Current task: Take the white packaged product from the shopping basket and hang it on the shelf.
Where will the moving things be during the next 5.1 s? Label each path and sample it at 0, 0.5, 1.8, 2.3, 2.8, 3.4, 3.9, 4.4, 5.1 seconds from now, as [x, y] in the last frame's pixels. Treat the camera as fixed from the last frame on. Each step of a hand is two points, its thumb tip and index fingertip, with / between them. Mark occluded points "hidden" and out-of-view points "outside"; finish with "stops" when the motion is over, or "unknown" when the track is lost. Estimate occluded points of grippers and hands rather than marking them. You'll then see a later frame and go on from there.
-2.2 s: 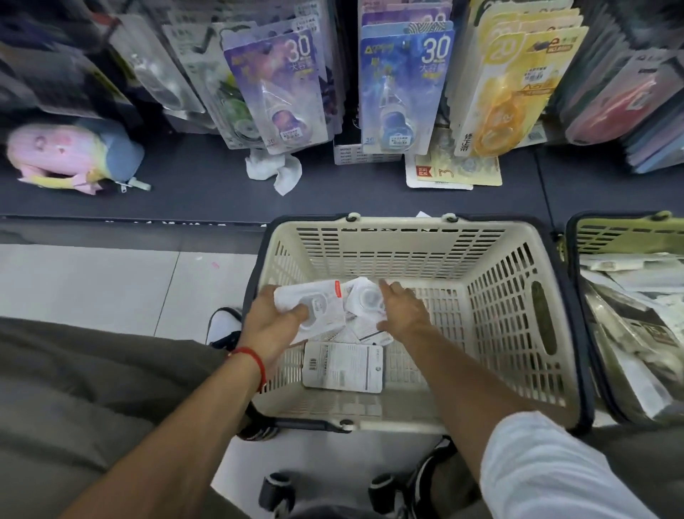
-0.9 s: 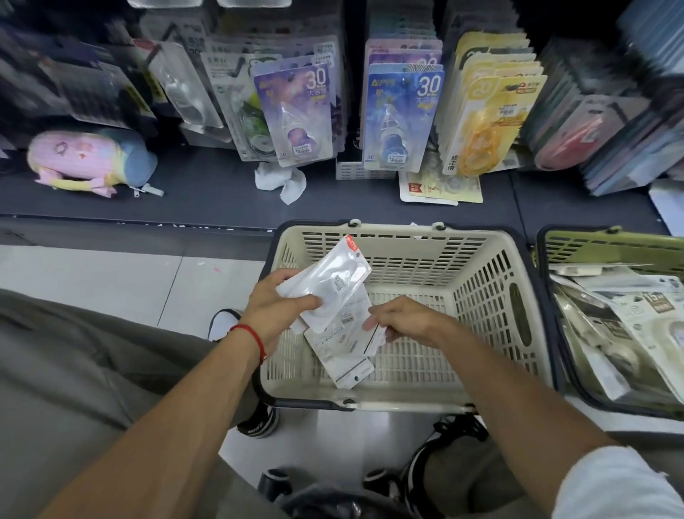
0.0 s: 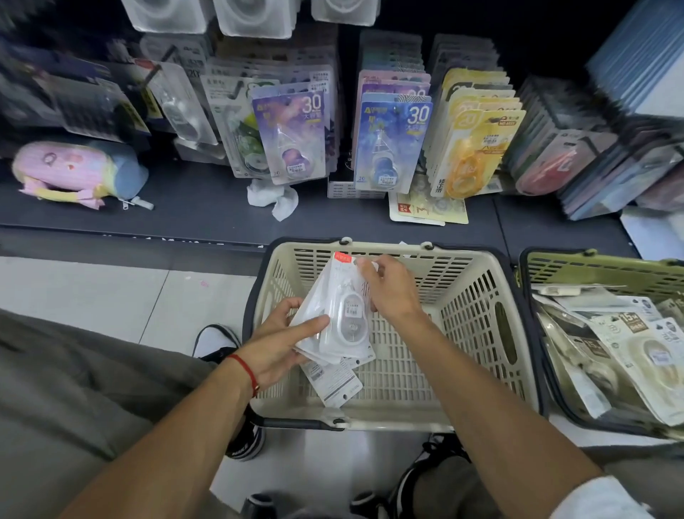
white correction tape pack: [312, 310] [271, 274] [289, 299] [277, 284] [279, 273] [273, 140] outside outside outside
white correction tape pack: [323, 305] hidden hidden hidden hidden hidden hidden hidden outside
white correction tape pack: [347, 307] [303, 264] hidden hidden hidden hidden hidden hidden outside
white correction tape pack: [332, 380] [327, 364] [327, 289] [322, 279] [324, 267] [298, 96] outside outside outside
white correction tape pack: [346, 328] [346, 328] [346, 328] [345, 343] [405, 291] [361, 157] outside outside outside
left hand: [333, 325]/[317, 308] [305, 291]/[271, 269] [325, 316]/[301, 287] [305, 305]/[287, 286] [311, 290]/[291, 267] [321, 153]/[298, 146] outside outside outside
right hand: [362, 253]/[367, 272] [347, 354]/[347, 343] [335, 266]/[348, 295] [372, 358]/[333, 322] [409, 246]/[407, 255] [367, 72]/[371, 87] outside outside outside

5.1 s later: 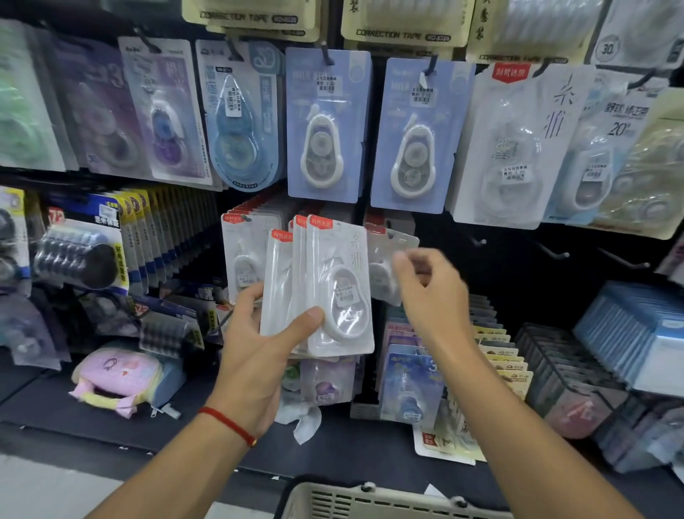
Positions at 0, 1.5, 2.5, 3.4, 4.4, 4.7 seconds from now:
white correction tape pack: [276, 284] [287, 285] [312, 294] [294, 299] [313, 275] [309, 270]
white correction tape pack: [298, 280] [311, 289] [375, 290] [382, 271] stops
white correction tape pack: [307, 280] [354, 291] hidden hidden hidden hidden
white correction tape pack: [340, 287] [400, 255] hidden hidden hidden hidden
left hand: [331, 323]/[289, 285] [331, 315]/[295, 281] [332, 311]/[300, 285] [298, 323]/[283, 290] [300, 306]/[285, 271] [295, 318]/[286, 274]
right hand: [393, 250]/[398, 256] [363, 284]/[376, 283] [383, 279]/[386, 282] [376, 321]/[365, 282] [320, 279]/[322, 262] [354, 301]/[361, 271]

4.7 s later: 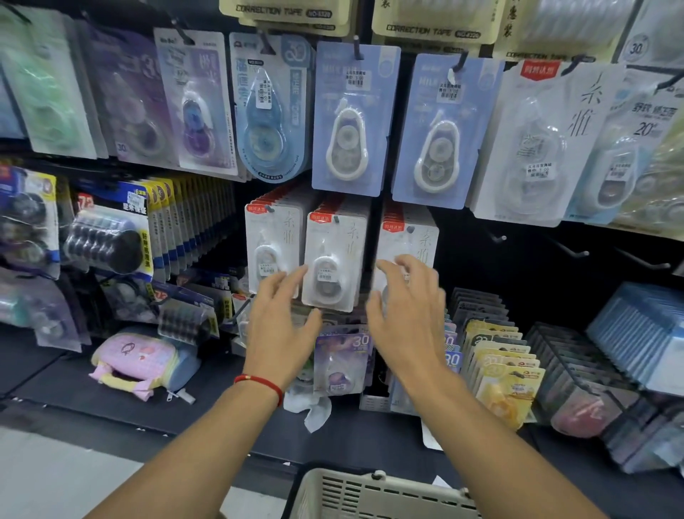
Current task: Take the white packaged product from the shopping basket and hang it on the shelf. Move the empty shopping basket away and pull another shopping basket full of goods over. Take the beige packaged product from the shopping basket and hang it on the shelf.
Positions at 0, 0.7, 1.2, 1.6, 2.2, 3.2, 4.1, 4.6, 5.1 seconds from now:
cream shopping basket: [385, 499] [385, 499] outside outside outside [182, 510] stops
left hand: [315, 307]/[307, 264] [389, 451]/[399, 417] outside/[365, 506] outside/[313, 471] outside outside outside outside outside
right hand: [374, 292]/[380, 264] [494, 504]/[479, 470] outside outside outside outside outside outside outside

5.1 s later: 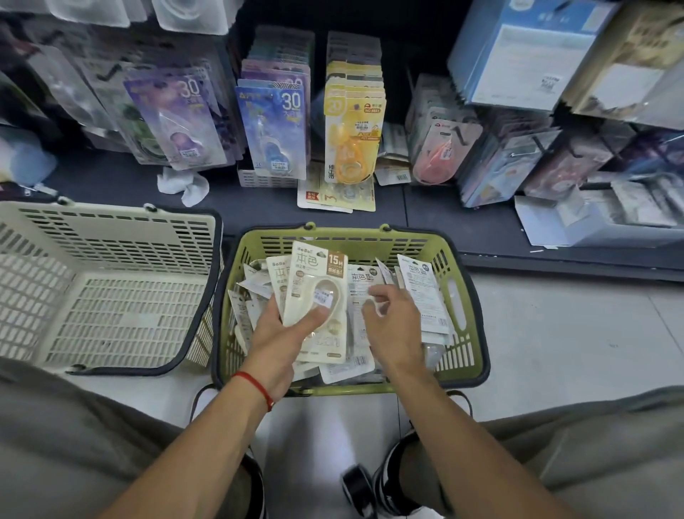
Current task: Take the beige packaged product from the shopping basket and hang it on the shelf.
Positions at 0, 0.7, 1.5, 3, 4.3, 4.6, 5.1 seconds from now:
beige correction tape pack: [280, 289] [283, 289] [272, 224] outside outside outside outside
beige correction tape pack: [316, 303] [303, 302] [317, 233] outside [249, 6] outside outside
beige correction tape pack: hidden [332, 290] [378, 226] outside outside hidden hidden
left hand: [328, 312]/[311, 288] [338, 305]/[306, 281] [324, 248]/[293, 213] outside outside [196, 24]/outside [188, 12]/outside
right hand: [367, 300]/[368, 287] [348, 305]/[343, 297] [394, 263]/[379, 236] outside/[255, 27] outside outside outside

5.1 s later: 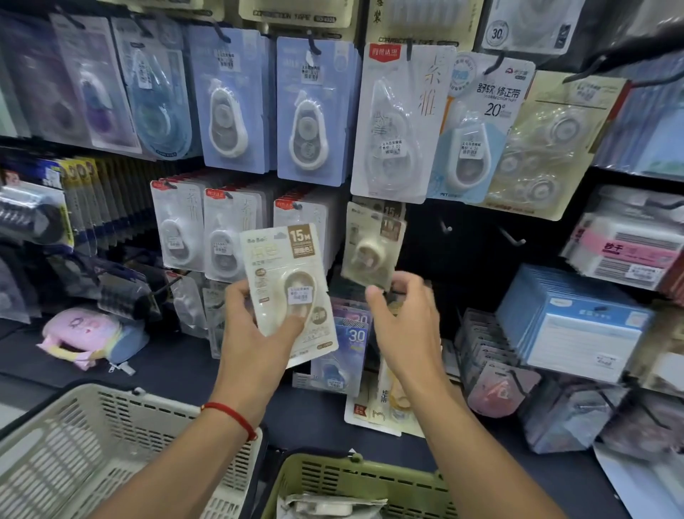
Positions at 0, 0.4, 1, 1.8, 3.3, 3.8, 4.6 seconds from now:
beige correction tape pack: [290, 294] [364, 278] [368, 267] [367, 227] [376, 266] stops
beige correction tape pack: hidden hidden hidden hidden outside [307, 500] outside
left hand: [301, 308]/[270, 284] [331, 329]/[315, 281] [330, 329]/[330, 280] [303, 315]/[306, 259] outside outside/[301, 488] outside/[343, 508]
right hand: [370, 284]/[385, 272] [365, 290]/[370, 284] [368, 289]/[390, 276] [374, 278]/[367, 243] outside/[480, 515] outside outside

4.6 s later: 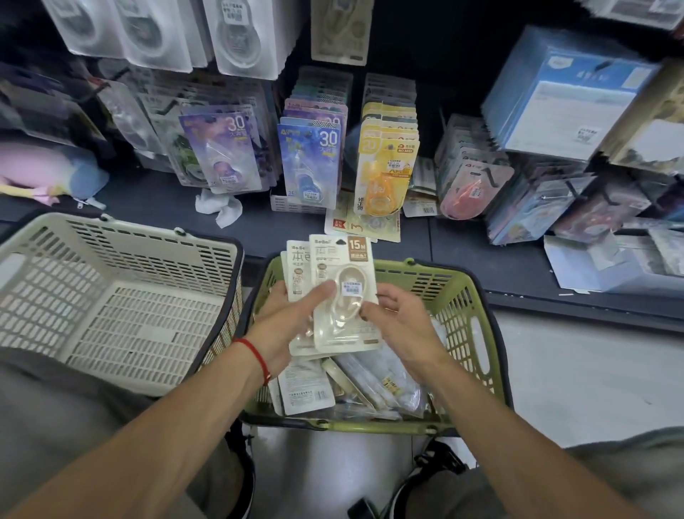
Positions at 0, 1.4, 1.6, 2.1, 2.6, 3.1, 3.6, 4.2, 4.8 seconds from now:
beige correction tape pack: hidden [165, 27] [143, 32] [163, 36] [161, 39] [138, 22] [196, 52] [234, 75] [226, 65]
beige correction tape pack: [300, 289] [197, 38] [181, 48] [195, 46] [234, 69] [215, 54] [263, 72] [335, 16] [339, 15]
beige correction tape pack: [344, 293] [252, 59] [243, 66] [262, 62] [337, 9] [333, 7] outside stops
beige correction tape pack: [305, 385] [339, 20] outside outside outside hidden hidden hidden hidden
left hand: [336, 288]/[323, 280] [243, 61]/[195, 26] [230, 69]/[184, 40] [245, 61]/[209, 43] [245, 50]/[209, 38] [227, 42]/[184, 26] [272, 61]/[228, 44] [242, 70]/[217, 49] [230, 69]/[187, 34]
right hand: [357, 308]/[354, 288] [342, 41]/[352, 21] [339, 1]/outside [305, 55]/[312, 63] [340, 25]/[349, 13] [346, 12]/[353, 14] [288, 94]/[293, 107] [373, 35]/[366, 38] [369, 41]/[380, 34]

